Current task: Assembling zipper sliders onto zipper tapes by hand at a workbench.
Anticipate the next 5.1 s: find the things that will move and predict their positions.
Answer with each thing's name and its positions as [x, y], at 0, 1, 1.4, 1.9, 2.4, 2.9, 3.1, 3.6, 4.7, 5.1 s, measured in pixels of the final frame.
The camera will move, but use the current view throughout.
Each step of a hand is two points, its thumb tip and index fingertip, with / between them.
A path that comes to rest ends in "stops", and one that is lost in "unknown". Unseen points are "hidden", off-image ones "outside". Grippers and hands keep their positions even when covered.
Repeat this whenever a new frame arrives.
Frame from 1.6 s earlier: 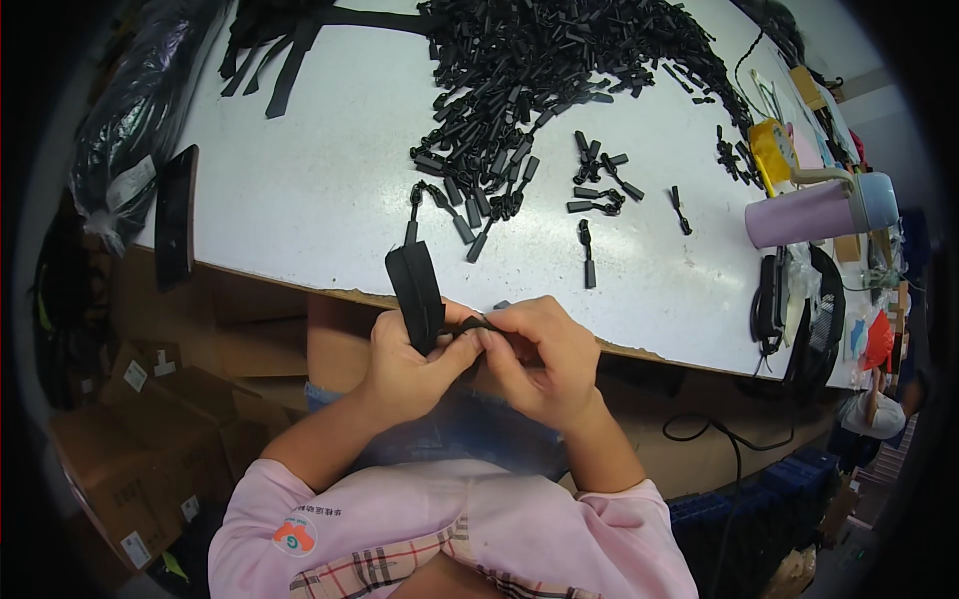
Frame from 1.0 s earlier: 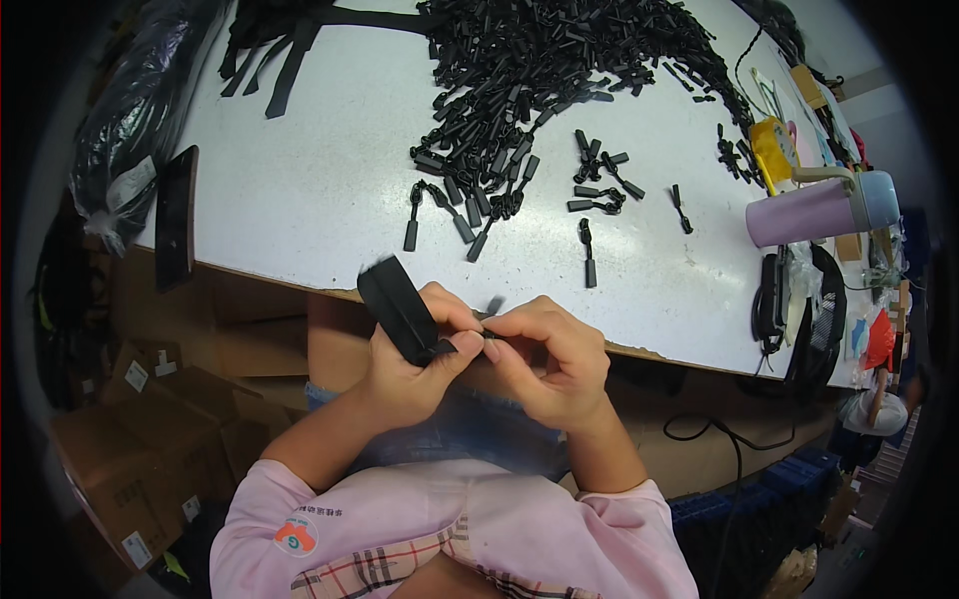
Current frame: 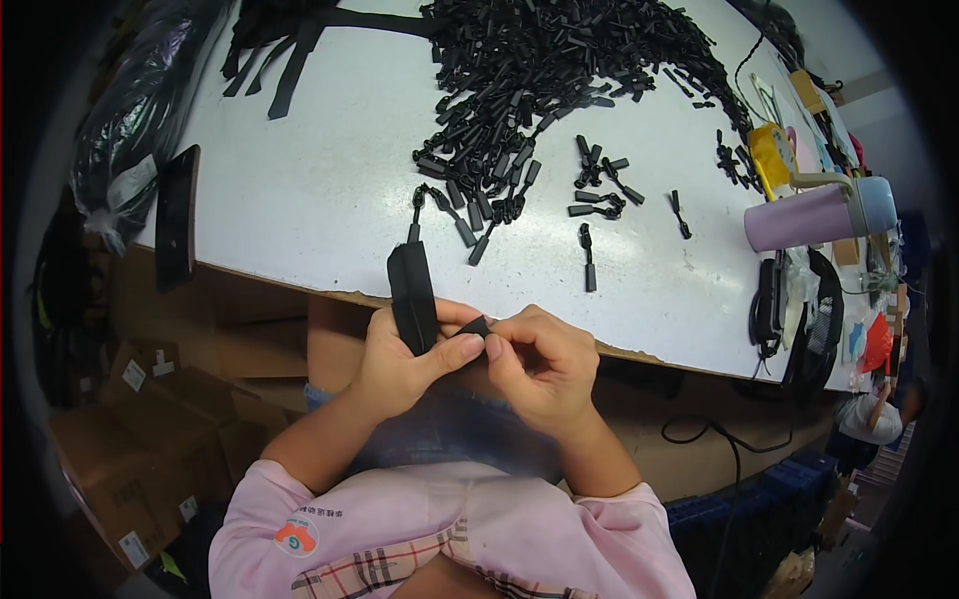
black zipper tape: [470, 332] [460, 340] [470, 347] [462, 354] [471, 346] [471, 339] [479, 334] hidden hidden hidden
black zipper tape: [417, 297] [404, 281] [417, 285] [398, 297] [413, 288] [401, 300] [402, 299] [460, 346] [467, 325] [474, 340]
black zipper tape: [409, 298] [398, 284] [411, 288] [390, 301] [407, 291] [393, 303] [396, 302] [408, 278] [413, 294] [425, 301]
black zipper slider: hidden [518, 203] [518, 203] [518, 203] [518, 203] [518, 203] [518, 203] [518, 203] [523, 210] [492, 291]
left hand: [471, 343]/[475, 319] [467, 308]/[467, 293] [479, 316]/[477, 305] [464, 318]/[464, 293] [468, 327]/[482, 309] [469, 328]/[474, 306] [467, 336]/[476, 316] [449, 308]/[461, 320] [463, 319]/[466, 311] [480, 326]/[479, 315]
right hand: [492, 337]/[493, 336] [492, 293]/[502, 282] [498, 313]/[499, 295] [482, 323]/[489, 312] [495, 329]/[499, 327] [487, 330]/[487, 328] [489, 332]/[490, 327] [463, 373]/[474, 348] [520, 264]/[522, 244] [511, 326]/[510, 308]

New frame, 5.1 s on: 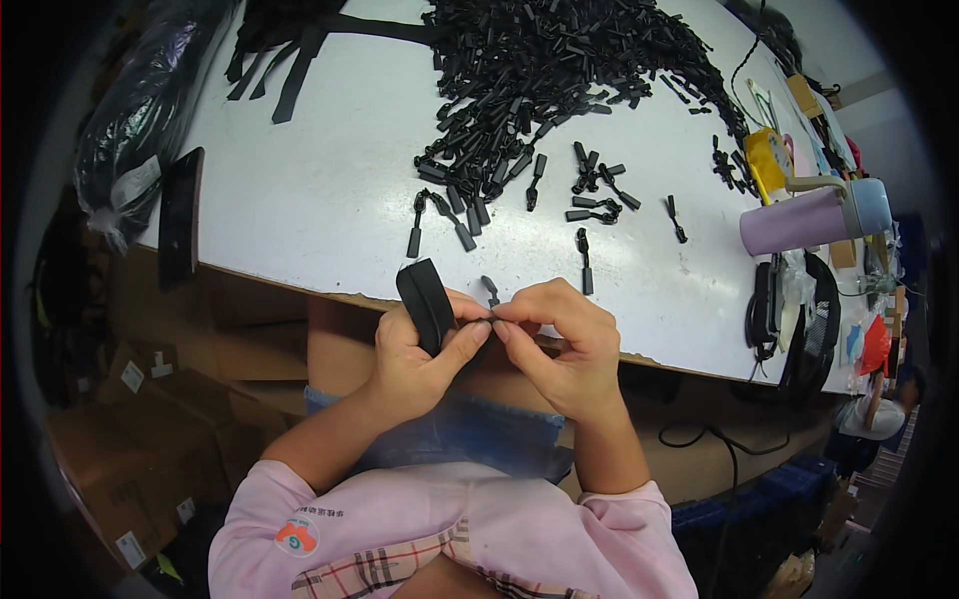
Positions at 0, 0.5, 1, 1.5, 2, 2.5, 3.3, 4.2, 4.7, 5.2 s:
black zipper tape: [426, 304] [411, 302] [414, 300] [405, 305] [402, 304] [415, 298] [475, 336] [466, 331] [468, 331] [476, 328]
black zipper slider: [491, 294] [478, 304] [480, 307] [482, 309] [484, 312] hidden hidden hidden hidden hidden
black zipper slider: [535, 181] [535, 181] [535, 181] [535, 181] [535, 181] [535, 181] [535, 181] [519, 265] [520, 252] [479, 286]
left hand: [479, 329]/[478, 317] [473, 318]/[470, 296] [471, 332]/[480, 314] [471, 328]/[477, 308] [468, 335]/[475, 323] [457, 319]/[462, 325] [481, 353]/[483, 349] [465, 322]/[466, 308] [464, 326]/[465, 310] [480, 330]/[482, 322]
right hand: [509, 328]/[508, 311] [497, 330]/[500, 315] [491, 340]/[493, 338] [489, 331]/[487, 326] [487, 342]/[492, 328] [459, 379]/[468, 354] [488, 333]/[482, 336] [510, 297]/[518, 282] [522, 294]/[525, 279] [506, 332]/[495, 309]

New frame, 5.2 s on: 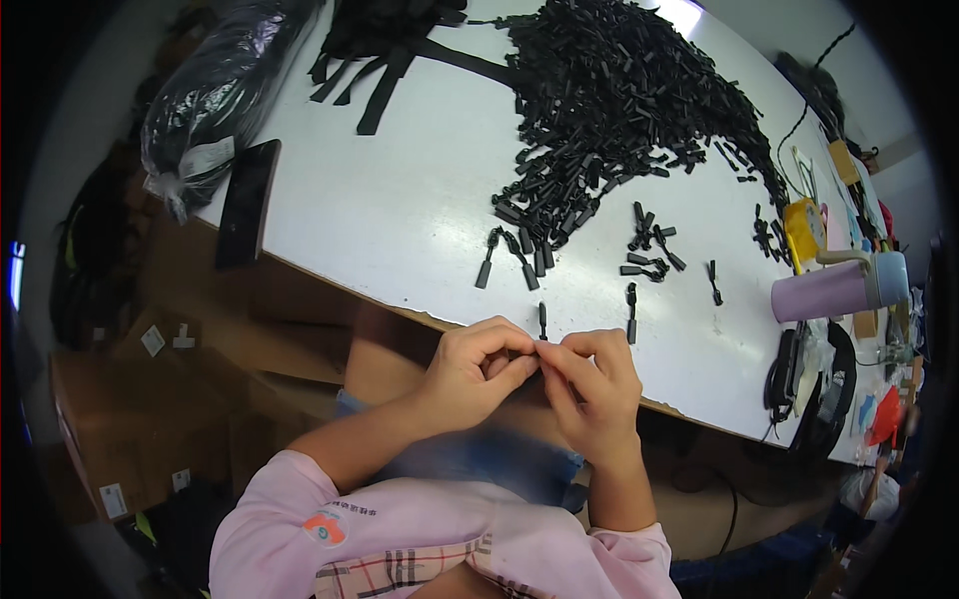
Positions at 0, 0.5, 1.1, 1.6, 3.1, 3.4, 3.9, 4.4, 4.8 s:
black zipper tape: [527, 359] [532, 348] [527, 353] [531, 359] [497, 360] hidden hidden hidden hidden
pile of black zipper tapes: [375, 33] [375, 33] [375, 33] [375, 33] [375, 33] [375, 33] [388, 14] [395, 27] [419, 66]
left hand: [529, 362]/[532, 355] [521, 352]/[526, 324] [527, 357]/[539, 336] [526, 364]/[535, 343] [496, 283]/[491, 262] [393, 42]/[345, 34] [401, 30]/[368, 25] [389, 57]/[385, 58] [417, 122]/[408, 117]
right hand: [554, 367]/[550, 344] [542, 357]/[549, 346] [542, 357]/[544, 354] [536, 364]/[538, 366] [519, 395]/[530, 371] [570, 359]/[579, 345] [566, 370]/[573, 357] [564, 362]/[576, 348] [572, 345]/[580, 338]

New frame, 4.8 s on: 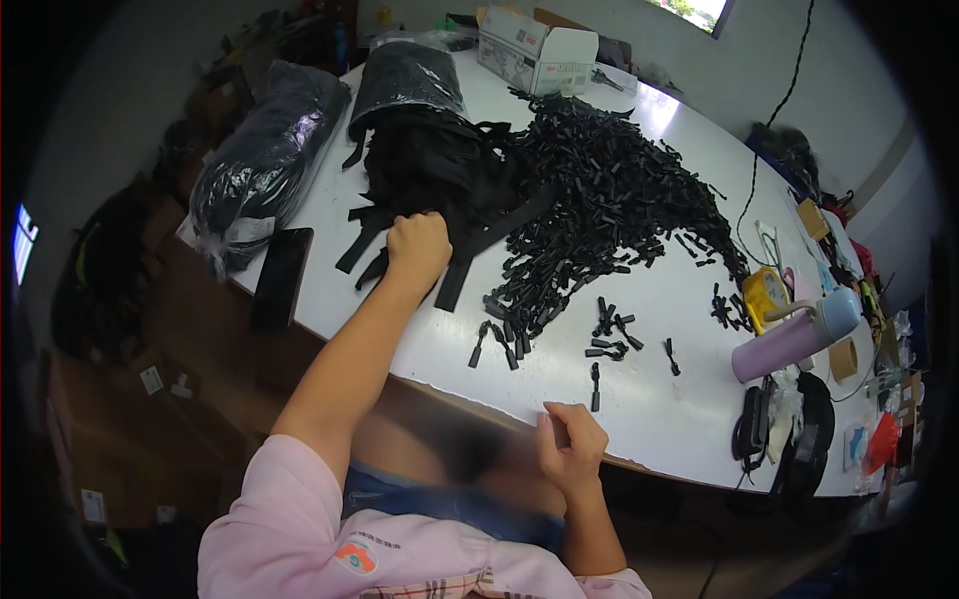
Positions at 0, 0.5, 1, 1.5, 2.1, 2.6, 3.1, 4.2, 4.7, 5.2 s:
pile of black zipper tapes: [432, 183] [438, 205] stops
bunch of black zipper tapes: hidden hidden hidden [401, 343] [328, 385] [386, 346] [435, 351] [489, 300] [519, 315] [500, 325]
left hand: [428, 231]/[421, 225] [465, 276]/[427, 259] [379, 287]/[372, 270] [340, 329]/[342, 322] [300, 350]/[340, 351] [281, 318]/[311, 312] [451, 375]/[465, 340] [470, 330]/[471, 260] [514, 290]/[519, 275] [509, 294]/[512, 275]
right hand: [546, 414]/[552, 408] [565, 382]/[569, 372] [523, 270]/[526, 257] [419, 401]/[398, 370] [428, 372]/[401, 332] [411, 344]/[403, 332] [434, 365]/[415, 341] [519, 280]/[507, 279] [513, 335]/[505, 339] [688, 352]/[677, 329]

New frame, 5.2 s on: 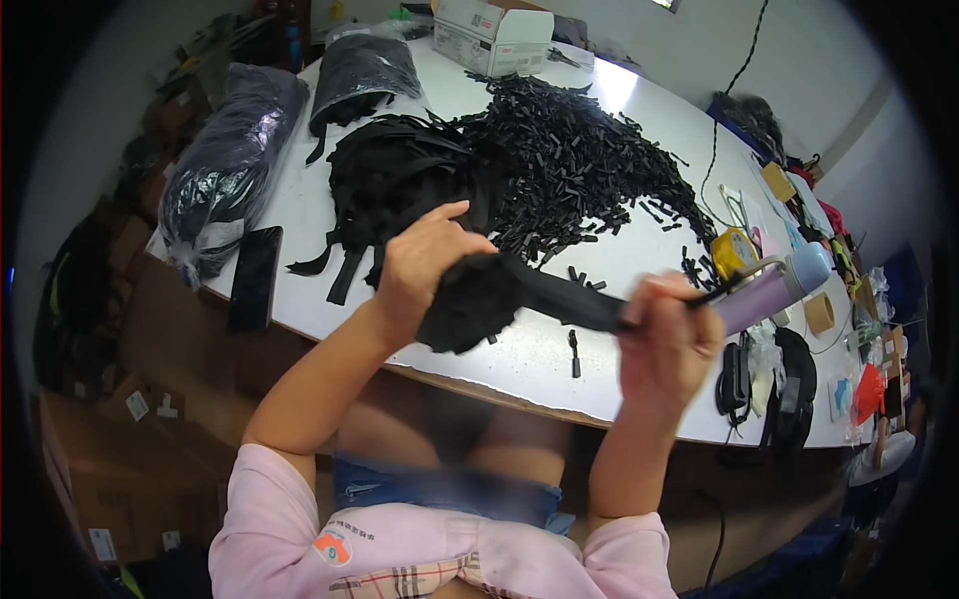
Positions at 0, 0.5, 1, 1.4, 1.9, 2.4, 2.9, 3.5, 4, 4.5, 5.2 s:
bunch of black zipper tapes: [477, 297] [460, 288] [490, 354] [423, 343] [356, 346] [383, 358] [370, 349] [421, 360] [469, 383] [442, 400] [454, 375]
handful of black zipper sliders: hidden hidden hidden [517, 260] [503, 287] [536, 306] [543, 298] stops
left hand: [482, 267]/[483, 248] [455, 286]/[521, 262] [516, 391]/[525, 374] [442, 331]/[451, 298] [358, 325]/[384, 315] [373, 309]/[386, 300] [351, 289]/[363, 286] [410, 322]/[445, 319] [490, 429]/[497, 405] [488, 424]/[487, 408] [488, 401]/[488, 391]
right hand: [664, 305]/[651, 284] [481, 254]/[507, 272] [508, 302]/[533, 243] [437, 432]/[447, 360] [499, 251]/[507, 220] [526, 329]/[535, 292] [580, 459]/[572, 454] [474, 436]/[462, 430] [503, 404]/[507, 382] [498, 424]/[495, 422] [554, 377]/[559, 364]

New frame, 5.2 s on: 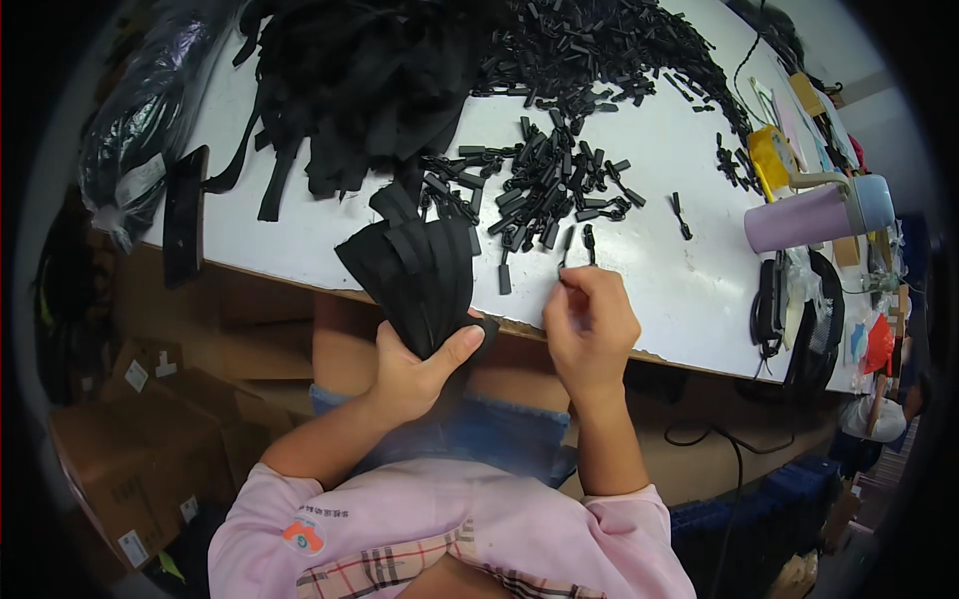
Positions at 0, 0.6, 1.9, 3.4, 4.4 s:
bunch of black zipper tapes: [426, 297] [457, 299] [437, 296] [426, 293] [433, 300]
left hand: [474, 331]/[474, 315] [489, 341]/[489, 315] [485, 342]/[498, 322] [477, 340]/[480, 320] [486, 360]/[479, 330]
right hand: [563, 291]/[571, 274] [518, 337]/[521, 284] [504, 343]/[509, 339] [495, 344]/[506, 330] [498, 348]/[502, 342]

